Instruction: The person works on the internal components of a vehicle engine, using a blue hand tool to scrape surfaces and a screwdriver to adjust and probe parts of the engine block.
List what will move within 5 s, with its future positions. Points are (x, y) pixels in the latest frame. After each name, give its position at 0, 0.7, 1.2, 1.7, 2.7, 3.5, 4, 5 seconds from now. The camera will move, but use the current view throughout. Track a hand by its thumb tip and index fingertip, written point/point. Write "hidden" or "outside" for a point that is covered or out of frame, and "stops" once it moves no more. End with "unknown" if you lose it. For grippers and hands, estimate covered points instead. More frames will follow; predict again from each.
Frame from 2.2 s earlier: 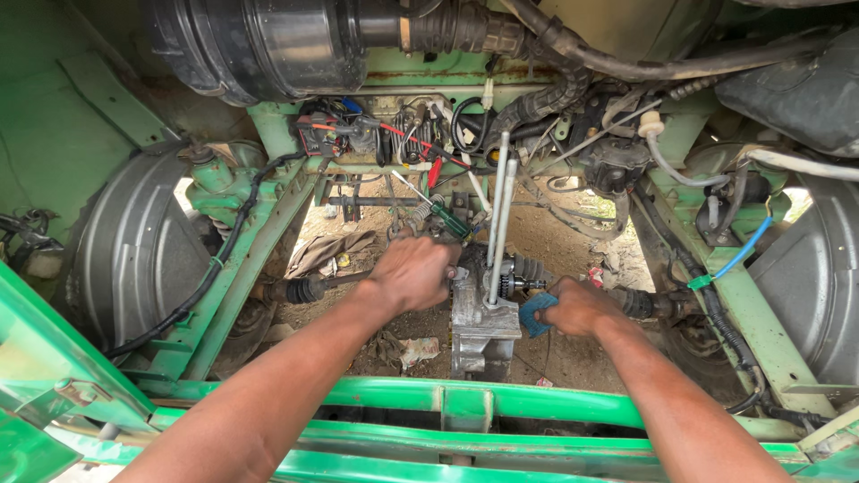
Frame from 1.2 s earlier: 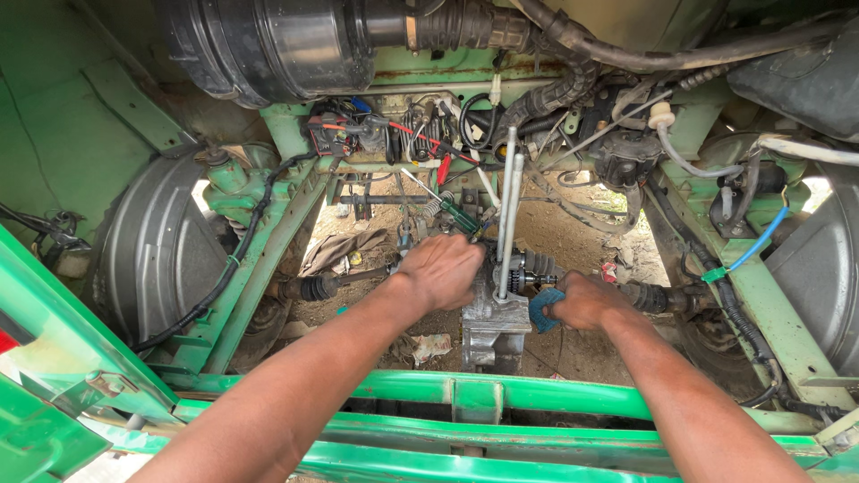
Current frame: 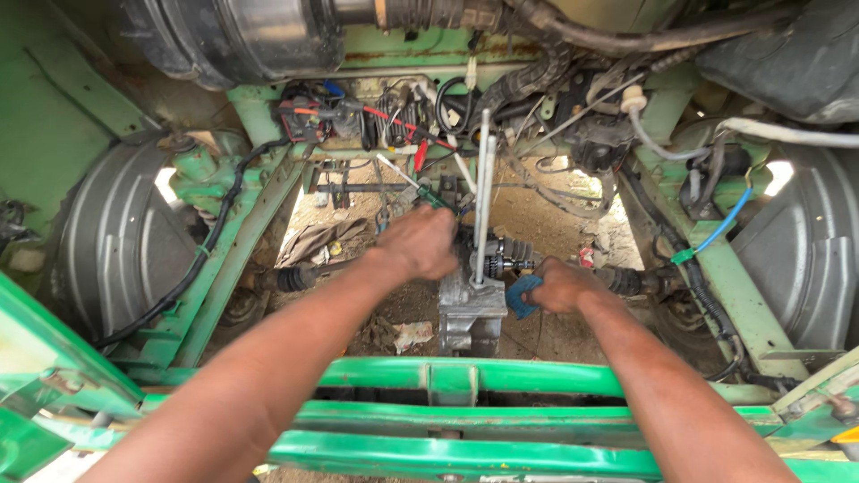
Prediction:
blue scraper: (522, 295) (520, 300) (519, 302) (521, 304) (526, 305) (530, 312) stops
left hand: (436, 261)/(430, 255) (420, 257)/(425, 259) (426, 250)/(434, 236) (431, 250)/(444, 224) (436, 250)/(433, 243) (427, 253)/(443, 243) (417, 241)/(433, 237) (426, 247)/(442, 241)
right hand: (519, 300)/(542, 274) (517, 305)/(538, 284) (518, 307)/(537, 288) (519, 307)/(539, 288) (526, 311)/(539, 294) (532, 315)/(539, 314) stops

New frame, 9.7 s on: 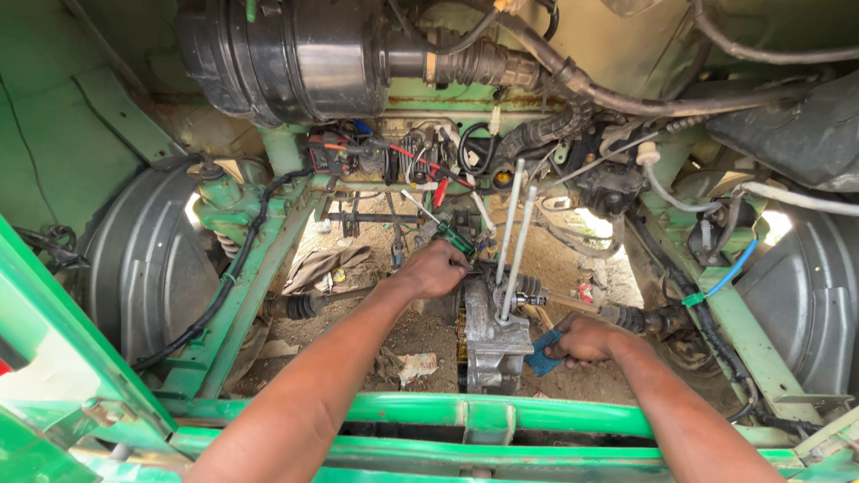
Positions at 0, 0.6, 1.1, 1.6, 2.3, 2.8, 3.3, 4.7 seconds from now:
blue scraper: (542, 353) (543, 352) (541, 351) (543, 345) (550, 296) (542, 308) (542, 309) (543, 318)
left hand: (462, 275)/(467, 270) (456, 286)/(465, 287) (464, 284)/(469, 284) (468, 282)/(469, 287) (465, 286)/(471, 282) (468, 285)/(462, 293) (475, 277)/(467, 285) (458, 264)/(463, 241)
right hand: (547, 352)/(555, 349) (545, 353)/(550, 354) (543, 350)/(550, 353) (544, 348)/(550, 346) (552, 306)/(556, 295) (545, 313)/(562, 318) (545, 317)/(560, 309) (546, 319)/(557, 307)

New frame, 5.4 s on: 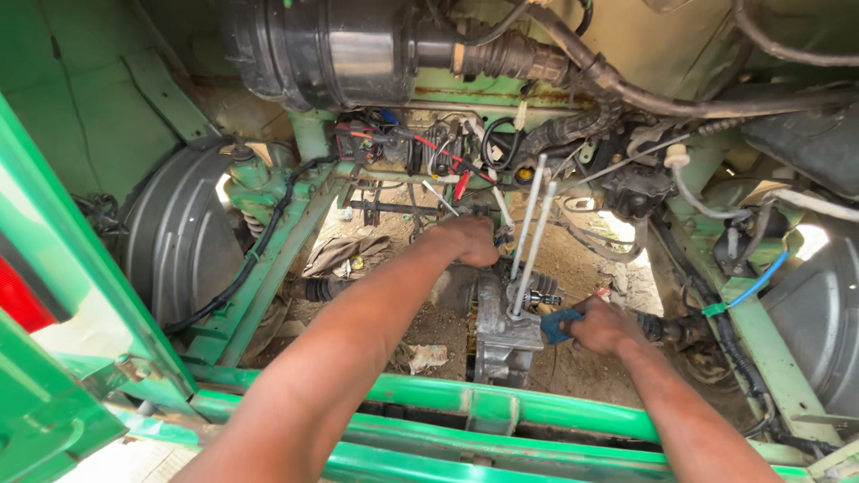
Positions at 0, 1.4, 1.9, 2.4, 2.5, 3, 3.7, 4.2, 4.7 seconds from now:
blue scraper: (558, 325) (558, 323) (557, 323) (555, 324) (556, 323) (555, 324) (555, 322) (561, 309) (556, 277)
small silver metal part: hidden hidden hidden hidden hidden hidden hidden (491, 222) (497, 289)
left hand: (480, 253)/(483, 232) (464, 267)/(465, 251) (491, 269)/(483, 245) (468, 282)/(477, 263) (462, 275)/(478, 259) (460, 271)/(481, 253) (455, 264)/(486, 263) (487, 230)/(498, 223) (495, 285)/(503, 281)
right hand: (562, 326)/(573, 315) (559, 324)/(572, 313) (559, 324)/(573, 313) (559, 326)/(573, 314) (559, 326)/(572, 315) (557, 325)/(569, 317) (558, 323)/(570, 314) (563, 311)/(571, 307) (560, 289)/(557, 289)

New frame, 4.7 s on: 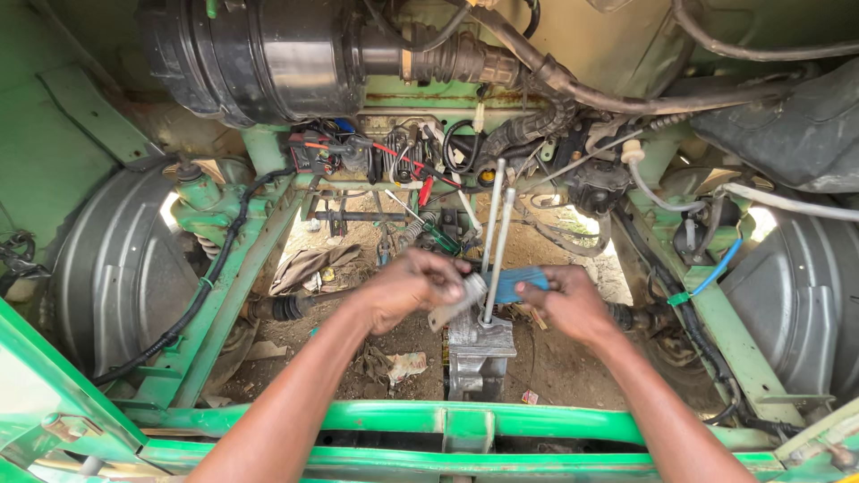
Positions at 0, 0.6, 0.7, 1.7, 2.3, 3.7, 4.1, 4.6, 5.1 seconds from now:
blue scraper: (518, 283) (469, 265) (469, 265) (457, 247) (469, 245) (459, 230) stops
small silver metal part: (458, 301) (482, 285) (483, 283) hidden hidden hidden hidden hidden hidden
left hand: (455, 296)/(463, 292) (476, 283)/(473, 282) (475, 287)/(471, 286) (446, 252)/(449, 242) (463, 252)/(467, 245) (493, 257)/(448, 223) stops
right hand: (523, 295)/(521, 294) (486, 298)/(506, 286) (486, 292)/(501, 284) (507, 284)/(513, 279) (509, 275)/(522, 273) (510, 275)/(533, 261) (506, 279)/(517, 276) (517, 274)/(518, 266) (508, 273)/(511, 265)

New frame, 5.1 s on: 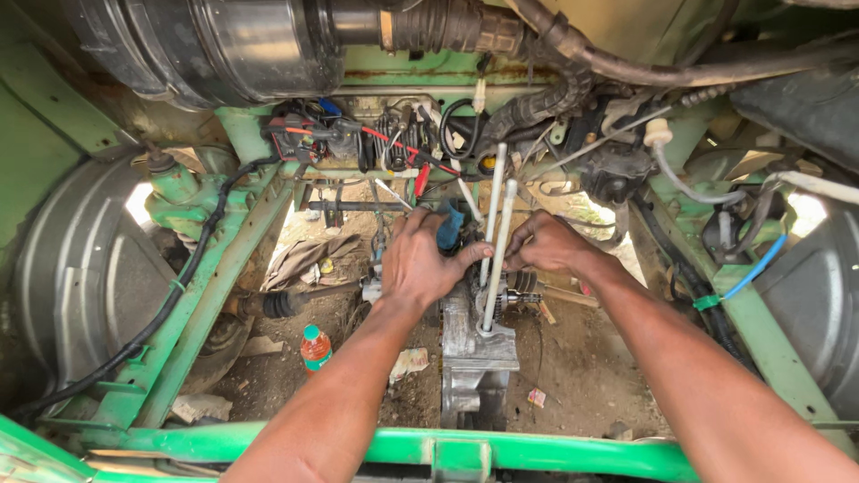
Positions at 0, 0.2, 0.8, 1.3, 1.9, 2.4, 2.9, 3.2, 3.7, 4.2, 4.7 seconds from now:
blue scraper: (450, 227) (451, 230) (442, 224) (443, 229) (442, 233) (444, 234) (445, 236) (446, 238) (446, 238) (443, 236) (434, 242)
small silver metal part: hidden hidden hidden hidden hidden (514, 269) hidden hidden hidden hidden (542, 325)
left hand: (494, 256)/(441, 219) (490, 257)/(441, 220) (491, 259)/(431, 222) (490, 258)/(429, 223) (492, 260)/(428, 226) (492, 258)/(430, 226) (491, 257)/(432, 228) (491, 258)/(433, 231) (492, 261)/(433, 230) (491, 258)/(431, 223) (465, 244)/(428, 231)
right hand: (508, 274)/(512, 265) (508, 270)/(513, 261) (508, 263)/(511, 249) (506, 271)/(507, 263) (505, 268)/(507, 266) (508, 274)/(509, 268) (504, 273)/(500, 272) (506, 264)/(510, 260) (507, 262)/(504, 260) (510, 271)/(509, 267) (522, 331)/(519, 310)

